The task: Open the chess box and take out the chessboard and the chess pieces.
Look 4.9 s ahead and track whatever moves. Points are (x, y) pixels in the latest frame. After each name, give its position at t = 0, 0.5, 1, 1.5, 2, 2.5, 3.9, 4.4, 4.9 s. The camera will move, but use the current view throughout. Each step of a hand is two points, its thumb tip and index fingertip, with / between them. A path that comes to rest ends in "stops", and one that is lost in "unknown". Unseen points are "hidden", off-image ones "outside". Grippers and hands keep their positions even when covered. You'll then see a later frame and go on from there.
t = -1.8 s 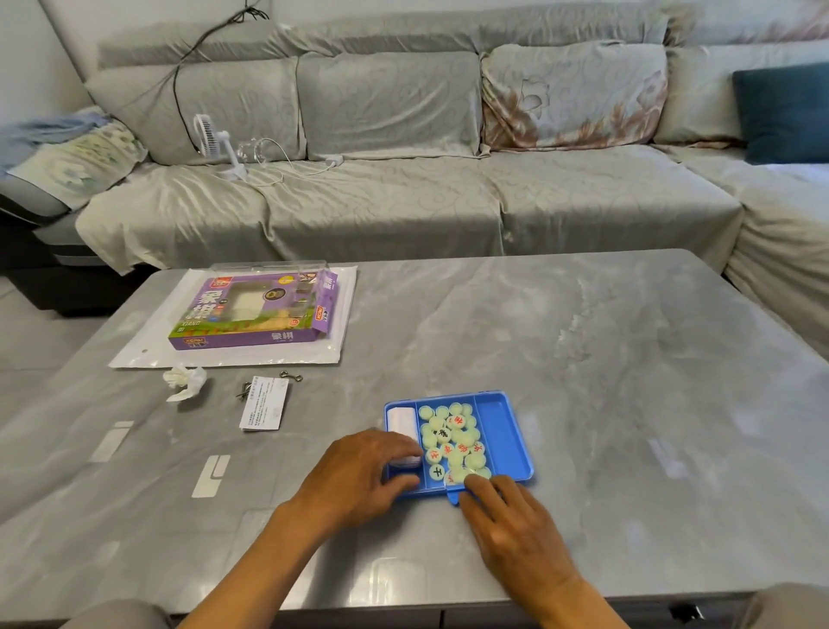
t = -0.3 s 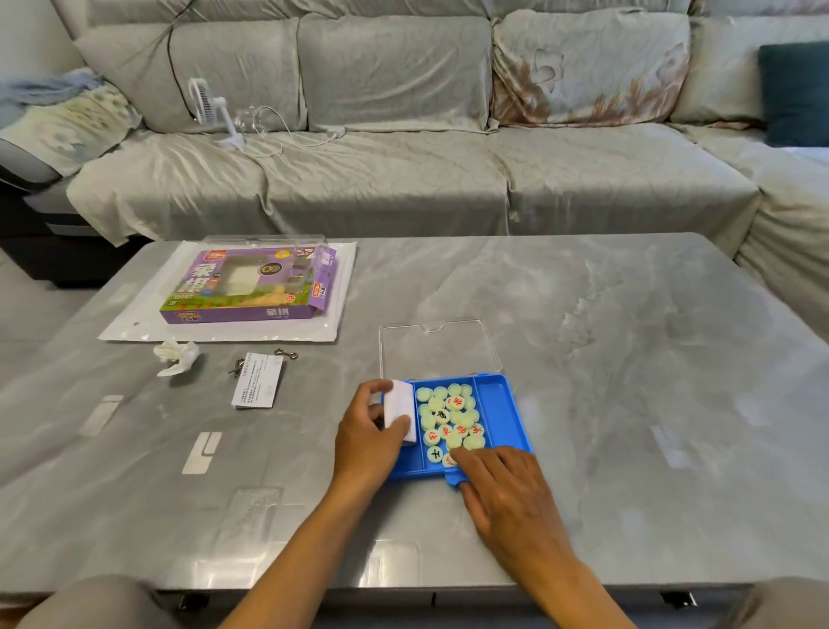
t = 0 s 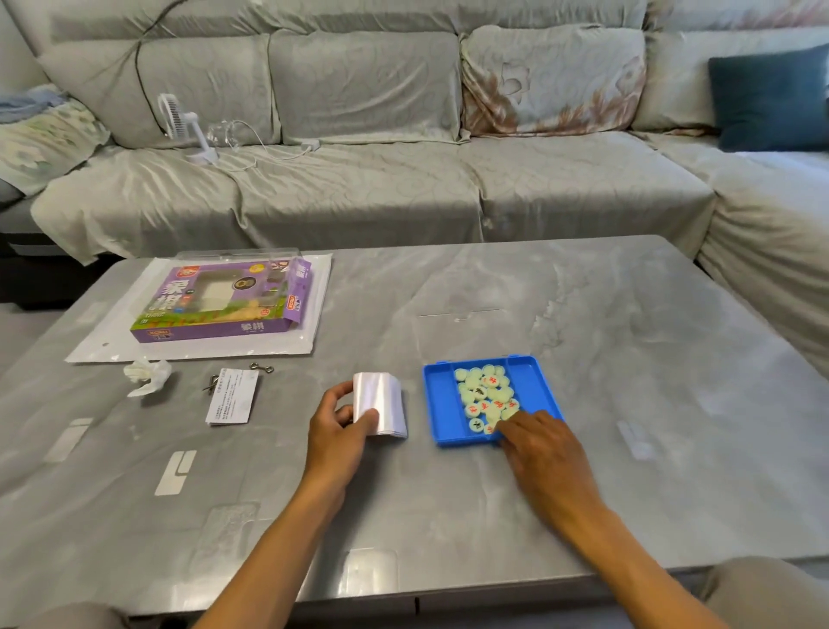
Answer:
blue plastic chess box with clear lid: (491, 399) (611, 339) (606, 328) stops
white chessboard sheet with red grid: (380, 403) (430, 406) (428, 404) (404, 403) (411, 403) (420, 418) (391, 440) (396, 465) (404, 445)
left hand: (371, 413)/(356, 386) (417, 413)/(407, 388) (410, 409)/(405, 393) (392, 415)/(393, 398) (425, 431)/(380, 350) (422, 443)/(398, 377) (405, 416)/(371, 445) (378, 409)/(362, 395) (427, 424)/(419, 453)
right hand: (503, 449)/(502, 439) (627, 364)/(621, 362) (463, 412)/(460, 403) (417, 414)/(421, 396) (397, 393)/(407, 396) (411, 386)/(419, 389) (385, 407)/(401, 424) (439, 418)/(437, 430) (440, 384)/(434, 406)

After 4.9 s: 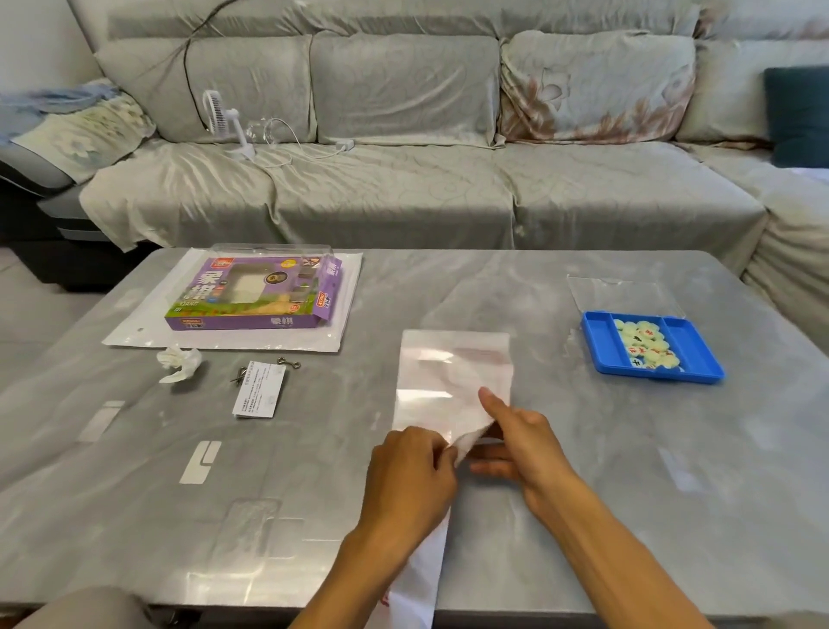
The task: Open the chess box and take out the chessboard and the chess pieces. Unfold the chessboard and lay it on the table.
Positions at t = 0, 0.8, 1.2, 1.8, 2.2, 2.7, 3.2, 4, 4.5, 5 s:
white chessboard sheet with red grid: (434, 454) (434, 494) (440, 464) (458, 449) (460, 425) (458, 424) (457, 423) (448, 417) (446, 359) (443, 355)
left hand: (460, 434)/(450, 464) (474, 455)/(447, 468) (396, 421)/(372, 434) (424, 461)/(417, 421) (436, 451)/(429, 401) (400, 519)/(389, 452) (398, 516)/(385, 453) (394, 503)/(385, 440) (390, 419)/(386, 372) (472, 425)/(461, 371)
right hand: (475, 393)/(466, 415) (456, 435)/(454, 450) (509, 425)/(502, 433) (551, 402)/(558, 401) (435, 446)/(442, 416) (444, 445)/(453, 401) (398, 405)/(407, 367) (482, 453)/(492, 401) (480, 398)/(493, 358) (479, 425)/(485, 384)

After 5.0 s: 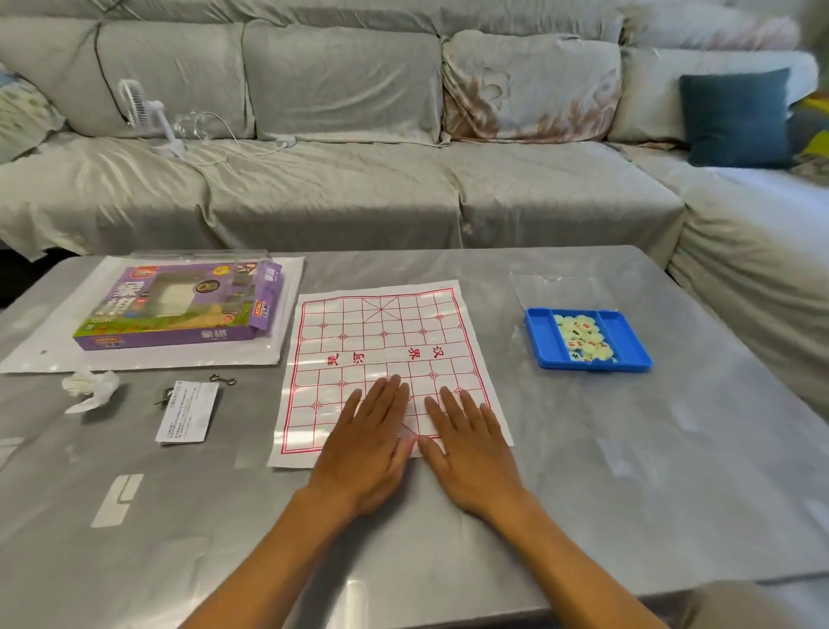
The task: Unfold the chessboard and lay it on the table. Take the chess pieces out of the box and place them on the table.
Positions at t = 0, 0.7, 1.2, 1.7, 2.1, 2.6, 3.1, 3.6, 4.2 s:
blue plastic chess box with clear lid: (587, 340) (592, 362) (585, 365) stops
pale green round chess piece: hidden hidden hidden hidden (511, 481) (500, 455) stops
left hand: (413, 435)/(405, 377) (446, 439)/(430, 390) stops
right hand: (424, 433)/(431, 389) (579, 402)/(564, 388) (591, 372)/(587, 368) (576, 365)/(575, 355) (473, 493)/(468, 470) (582, 371)/(568, 357) (572, 371)/(565, 361) (581, 365)/(575, 360) (487, 464)/(480, 450)

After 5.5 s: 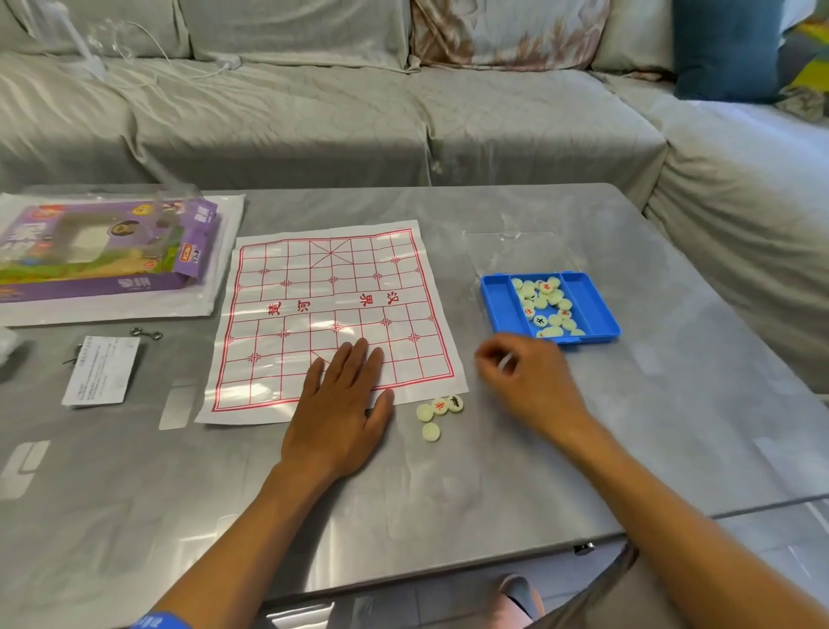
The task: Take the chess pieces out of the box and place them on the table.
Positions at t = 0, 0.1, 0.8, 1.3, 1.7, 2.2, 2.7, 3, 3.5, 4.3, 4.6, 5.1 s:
round chess piece with red character: hidden hidden hidden (534, 297) (470, 381) (466, 411) stops
small bunch of pale green chess pieces: hidden hidden hidden hidden hidden hidden hidden hidden (532, 308) (461, 400) (452, 401) (475, 428)
right hand: (478, 356)/(474, 351) (524, 320)/(518, 300) (527, 308)/(520, 296) (535, 302)/(531, 295) (458, 396)/(454, 382) (544, 324)/(530, 304) (530, 316)/(522, 301) (532, 310)/(523, 303) (535, 310)/(524, 303) (448, 405)/(447, 386) (427, 389)/(421, 381) (546, 305)/(542, 303)

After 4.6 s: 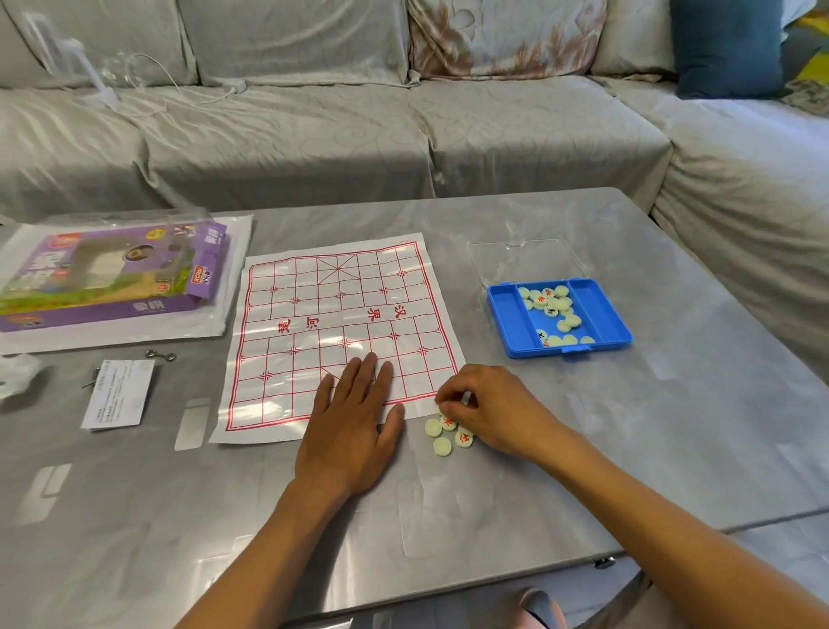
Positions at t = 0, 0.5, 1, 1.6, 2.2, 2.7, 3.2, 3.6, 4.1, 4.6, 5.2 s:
small bunch of pale green chess pieces: (464, 414) (487, 441) stops
small bunch of pale green chess pieces: hidden hidden hidden (535, 308) (556, 295) (505, 424) stops
small bunch of pale green chess pieces: hidden hidden hidden hidden hidden hidden hidden hidden (536, 311) (534, 308) (529, 337)
right hand: (437, 403)/(432, 395) (555, 313)/(551, 312) (537, 313)/(532, 298) (531, 309)/(526, 298) (546, 300)/(543, 286) (493, 404)/(487, 390) (542, 316)/(530, 298) (537, 316)/(534, 306) (532, 321)/(525, 301) (528, 319)/(523, 305) (518, 346)/(513, 335)

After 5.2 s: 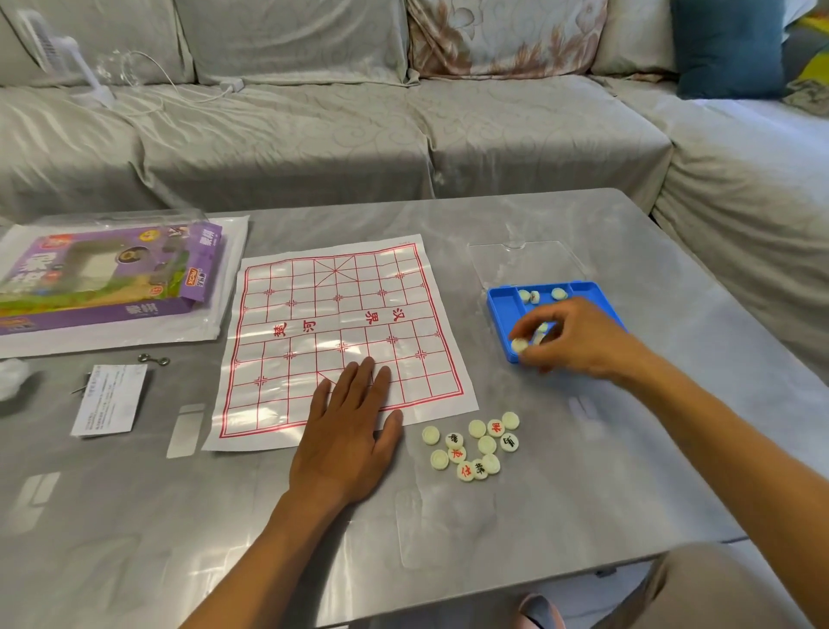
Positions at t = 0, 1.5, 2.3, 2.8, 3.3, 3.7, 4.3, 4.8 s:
small bunch of pale green chess pieces: (528, 341) (493, 405) stops
small bunch of pale green chess pieces: hidden (539, 304) (540, 297) (524, 420) stops
right hand: (518, 351)/(512, 339) (531, 318)/(521, 294) (536, 303)/(531, 292) (514, 358)/(511, 347) (547, 329)/(539, 309) (535, 323)/(525, 299) (547, 323)/(537, 316) (546, 325)/(538, 312)

